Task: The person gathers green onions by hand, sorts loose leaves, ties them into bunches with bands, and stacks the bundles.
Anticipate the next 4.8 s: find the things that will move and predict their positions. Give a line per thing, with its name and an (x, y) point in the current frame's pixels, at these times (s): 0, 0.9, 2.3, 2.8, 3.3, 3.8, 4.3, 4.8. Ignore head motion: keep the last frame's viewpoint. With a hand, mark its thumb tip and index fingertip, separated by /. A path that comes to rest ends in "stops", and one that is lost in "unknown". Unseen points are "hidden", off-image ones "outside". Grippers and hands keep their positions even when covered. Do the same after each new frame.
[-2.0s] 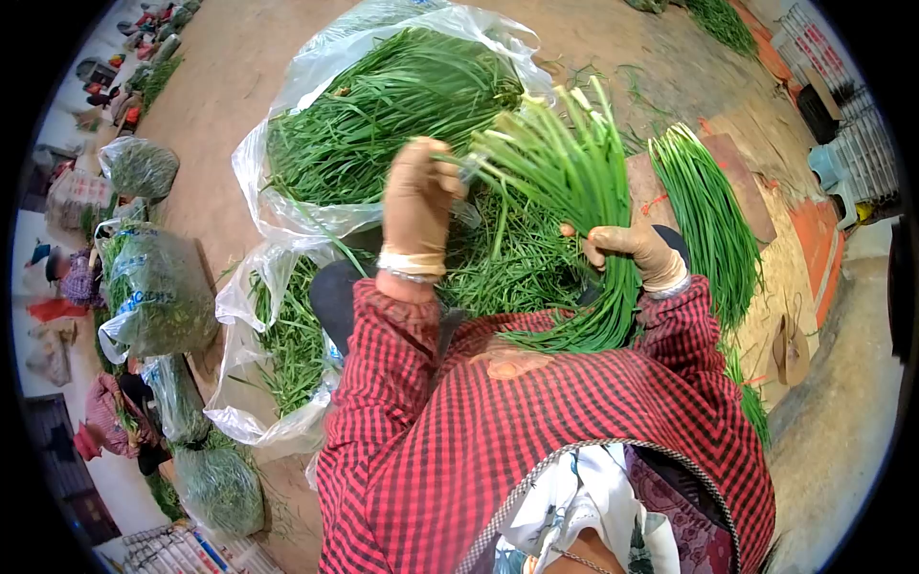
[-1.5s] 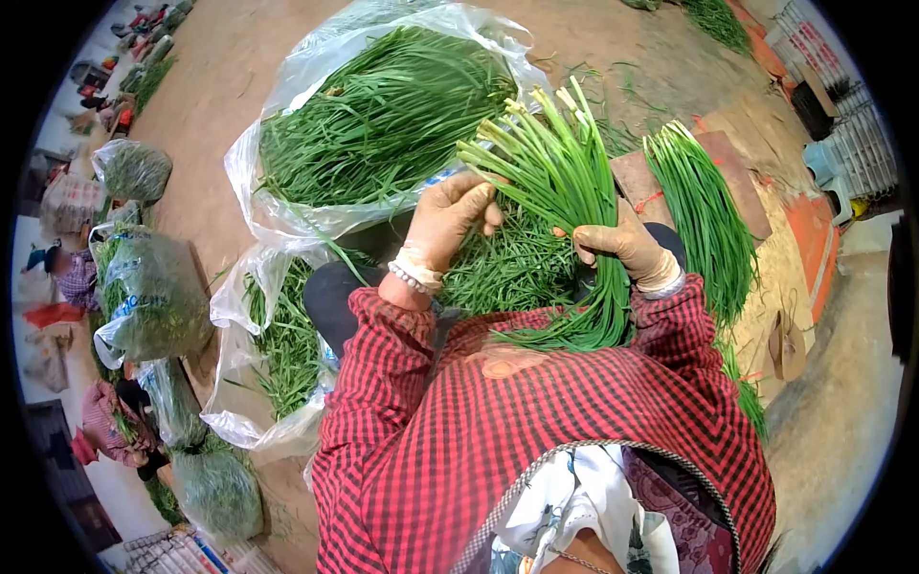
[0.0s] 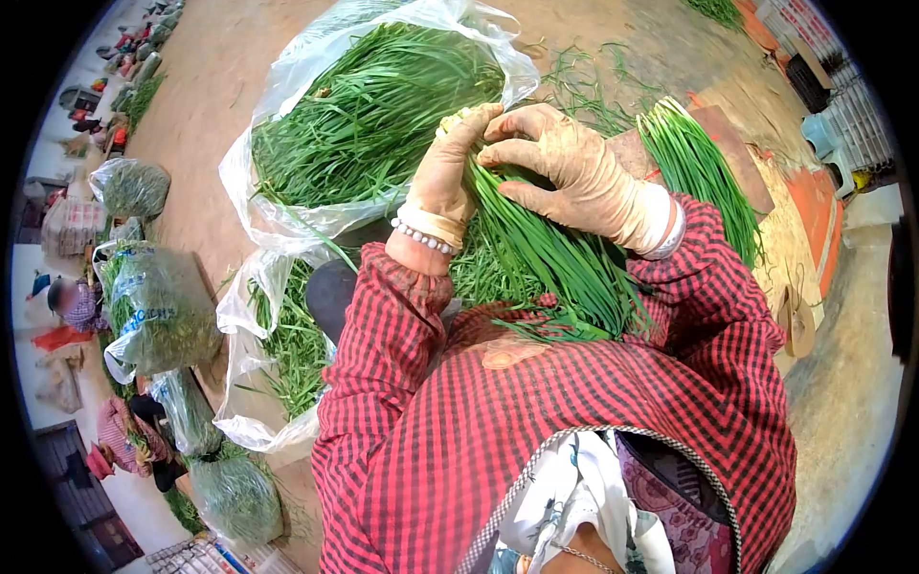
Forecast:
bunch of green onions: (537, 241) (534, 225) (707, 161) (694, 178) (692, 167) stops
red plastic tie band: (645, 182) (645, 182) (645, 182) (645, 182) (648, 190) (644, 191) (634, 181) (672, 170)
left hand: (484, 112)/(499, 107) (454, 110)/(473, 111) (679, 173)/(657, 154) (652, 163)/(649, 156) (649, 179)/(644, 171) (644, 192)/(636, 185) (648, 165)/(655, 170) (667, 173)/(667, 175)
right hand: (508, 191)/(496, 167) (592, 163)/(596, 161) (691, 125)/(692, 124) (673, 147)/(692, 129) (710, 139)/(706, 149) (695, 142)/(702, 148) (695, 141)/(694, 135) (707, 133)/(707, 133)

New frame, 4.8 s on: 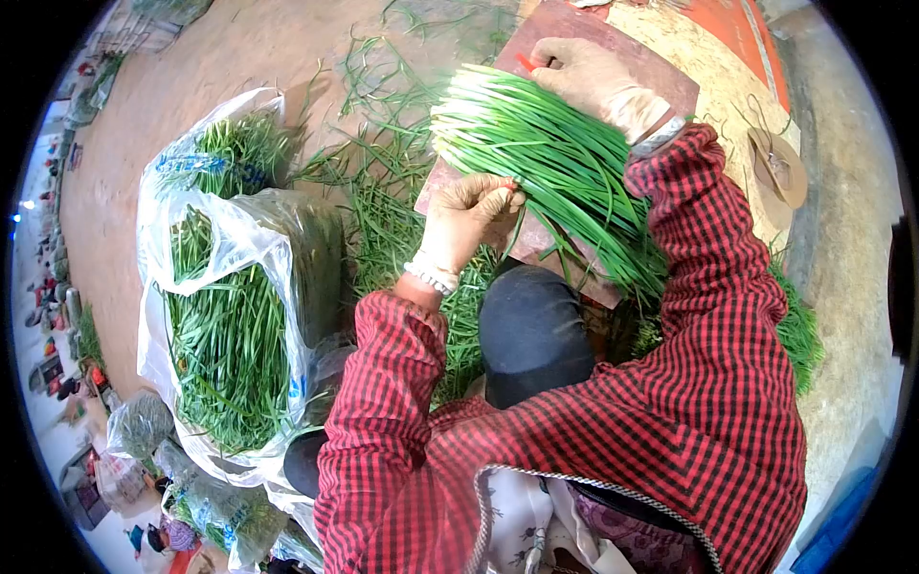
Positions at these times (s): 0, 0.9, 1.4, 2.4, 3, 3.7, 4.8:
bunch of green onions: (549, 161) (571, 176) (570, 178) (569, 177) (565, 161) (586, 169) (551, 120)
red plastic tie band: (513, 185) (525, 160) (521, 154) (535, 150) (534, 138) (535, 176) (544, 153)
left hand: (509, 192)/(513, 186) (526, 178)/(526, 185) (523, 169)/(522, 178) (463, 118)/(468, 128) (495, 221)/(495, 207) (502, 164)/(481, 124) (559, 198)/(535, 136)
right hand: (538, 74)/(539, 69) (529, 154)/(519, 143) (532, 150)/(519, 139) (557, 108)/(553, 110) (563, 95)/(546, 101) (563, 190)/(553, 188) (551, 251)/(541, 180)

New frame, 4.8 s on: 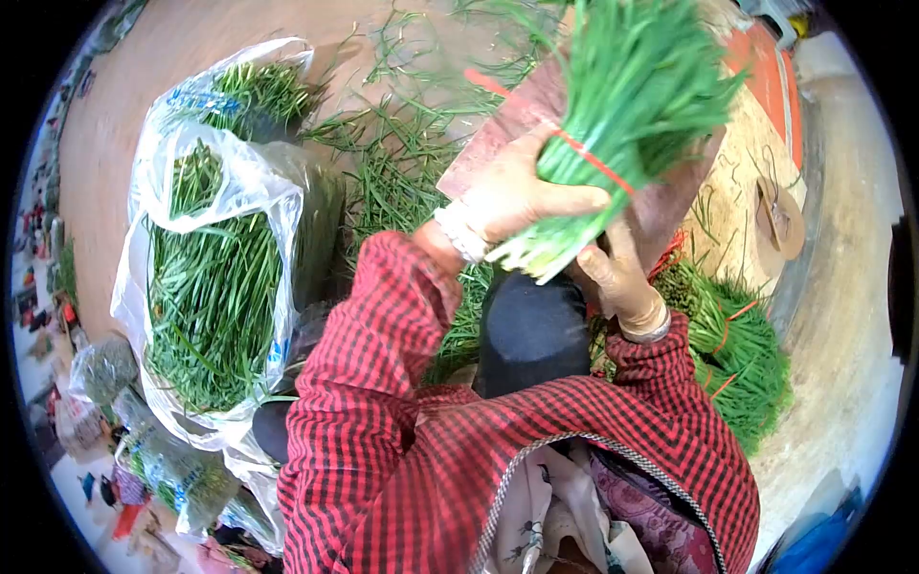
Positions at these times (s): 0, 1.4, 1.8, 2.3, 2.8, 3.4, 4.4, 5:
bunch of green onions: (610, 129) (617, 166) (617, 150) (601, 272) (607, 345) (667, 422) (660, 550) (730, 550)
red plastic tie band: (592, 158) (582, 211) (557, 261) (513, 343) (503, 416) (551, 509) hidden (731, 550)
left hand: (602, 203)/(583, 141) (558, 241)/(533, 147) (524, 212)/(525, 180) (491, 312)/(557, 247) (484, 374)/(564, 342) (533, 523)/(612, 493) outside/(715, 558) (404, 281)/(414, 257)
right hand: (586, 251)/(578, 184) (593, 232)/(586, 257) (589, 141)/(569, 158) (741, 245)/(724, 235) (708, 338)/(720, 314) (571, 534)/(665, 521) (713, 476)/(684, 464) (734, 536)/(728, 535)

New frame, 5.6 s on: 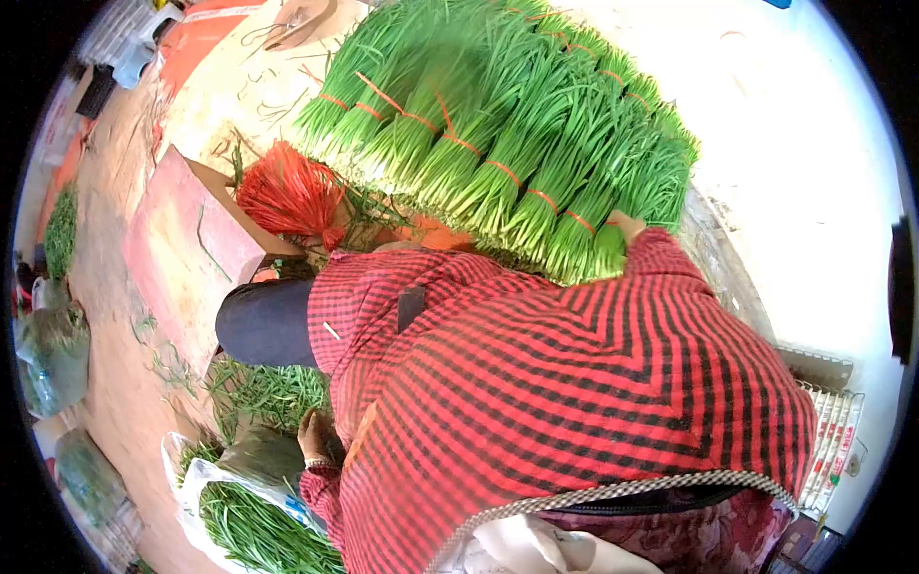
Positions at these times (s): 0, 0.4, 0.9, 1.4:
right hand: (609, 222)/(634, 222) (602, 213)/(632, 214) (607, 210)/(630, 218) (604, 161)/(614, 162)

